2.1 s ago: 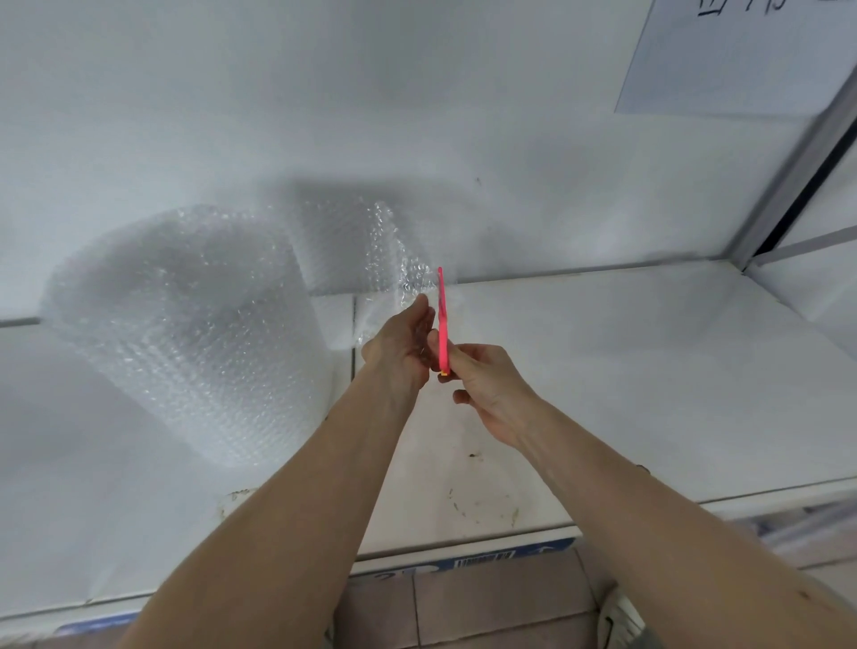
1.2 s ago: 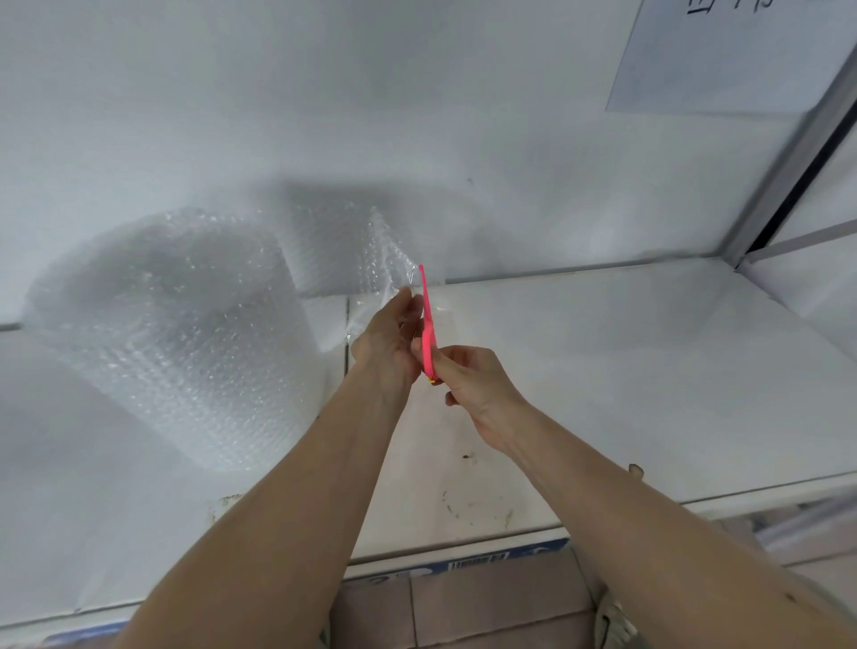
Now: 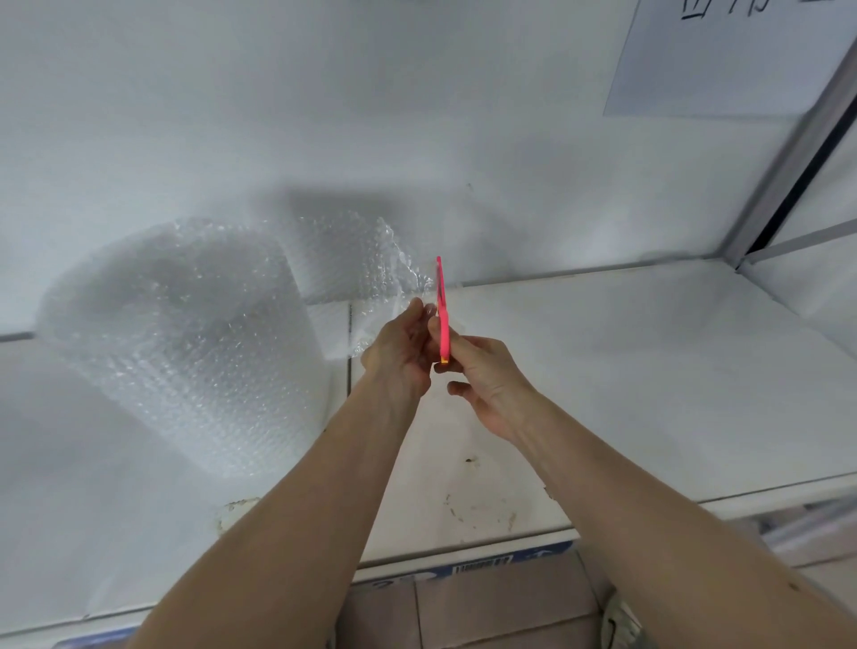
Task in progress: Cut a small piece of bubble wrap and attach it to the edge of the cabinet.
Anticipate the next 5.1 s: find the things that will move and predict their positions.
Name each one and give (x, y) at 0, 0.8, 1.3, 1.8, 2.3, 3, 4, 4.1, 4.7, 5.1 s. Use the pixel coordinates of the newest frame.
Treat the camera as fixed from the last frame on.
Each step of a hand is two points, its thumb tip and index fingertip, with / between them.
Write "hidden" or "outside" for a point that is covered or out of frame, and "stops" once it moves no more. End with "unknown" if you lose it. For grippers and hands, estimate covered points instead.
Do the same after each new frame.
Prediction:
pink scissors: (443, 317) (435, 315) (435, 312) (435, 308) (436, 305) (440, 305) (526, 353) (536, 365) (533, 389) (545, 410)
small piece of bubble wrap: hidden hidden hidden hidden hidden hidden (417, 339) (420, 344) (436, 369) (488, 379)
left hand: (426, 303)/(429, 310) (421, 294)/(417, 312) (422, 296)/(422, 306) (421, 288)/(422, 305) (421, 294)/(423, 303) (424, 299)/(422, 304) (413, 274)/(417, 318) (434, 287)/(423, 318) (440, 382)/(437, 362) (493, 382)/(475, 355)
right hand: (425, 317)/(427, 352) (418, 320)/(416, 355) (417, 314)/(418, 348) (415, 315)/(415, 349) (416, 310)/(419, 346) (418, 304)/(423, 341) (512, 365)/(539, 386) (522, 377)/(550, 392) (536, 418)/(525, 404) (495, 346)/(501, 370)

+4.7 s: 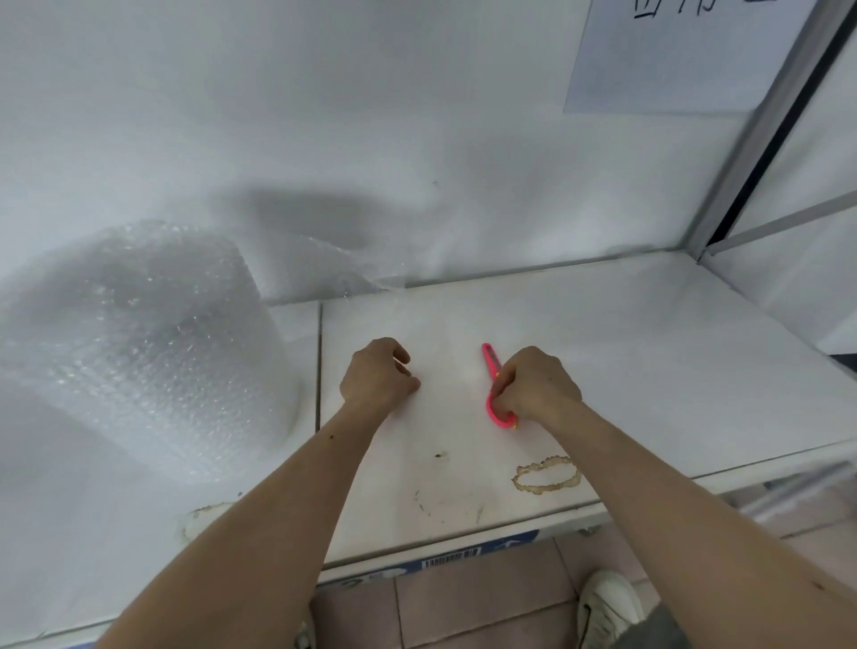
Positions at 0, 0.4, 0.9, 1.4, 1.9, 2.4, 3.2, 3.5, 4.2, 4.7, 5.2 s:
pink scissors: (495, 383) (506, 402) stops
small piece of bubble wrap: (406, 367) (455, 374) (464, 358) (458, 344) (460, 341) (462, 348) (467, 346) (463, 339) (458, 345) (509, 334) (619, 290)
left hand: (410, 380)/(407, 360) (459, 378)/(443, 352) (448, 379)/(439, 363) (395, 302)/(442, 350) (445, 355)/(438, 343) (454, 359)/(444, 350) (453, 345)/(458, 357) (450, 355)/(452, 358) (441, 345)/(437, 347) (489, 333)/(467, 322) (600, 297)/(593, 294)
right hand: (504, 411)/(494, 398) (462, 342)/(470, 365) (474, 344)/(476, 333) (478, 336)/(468, 329) (483, 332)/(469, 327) (479, 326)/(478, 326) (487, 323)/(485, 324) (464, 324)/(463, 320) (477, 340)/(482, 341) (529, 331)/(535, 332) (638, 291)/(647, 293)

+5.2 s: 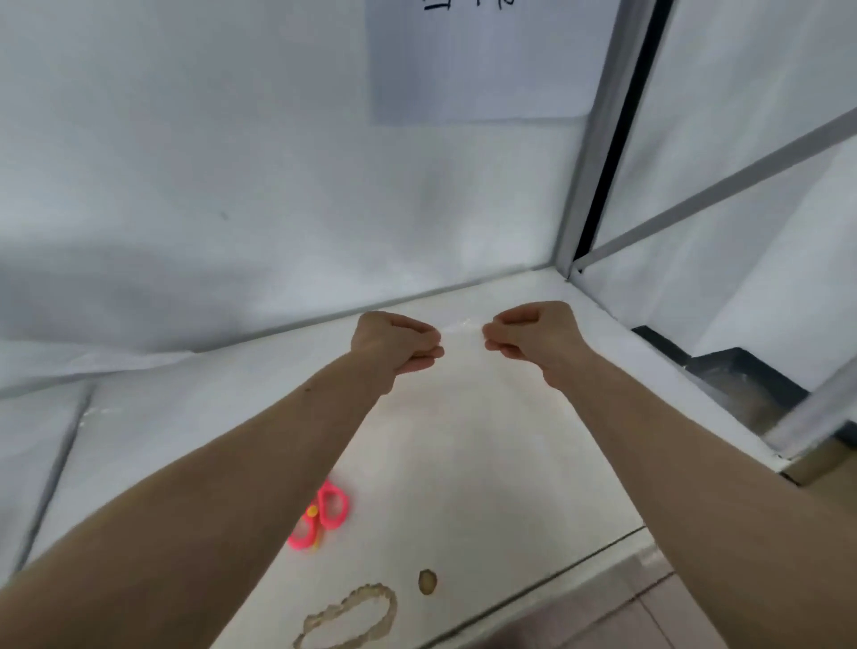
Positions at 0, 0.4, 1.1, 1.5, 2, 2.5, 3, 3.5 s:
small piece of bubble wrap: (462, 329) (518, 279) (513, 280) (518, 283) (518, 283) (518, 284) (513, 286) (508, 283)
left hand: (440, 340)/(432, 336) (497, 286)/(490, 286) (497, 280)/(501, 281) (506, 287)/(503, 276) (509, 289)/(504, 277) (504, 290)/(499, 286) (497, 290)/(496, 278) (492, 292)/(488, 284)
right hand: (483, 329)/(496, 328) (536, 272)/(542, 272) (526, 275)/(519, 270) (532, 286)/(524, 271) (541, 284)/(532, 279) (546, 284)/(536, 280) (540, 284)/(531, 282) (534, 283)/(525, 279)

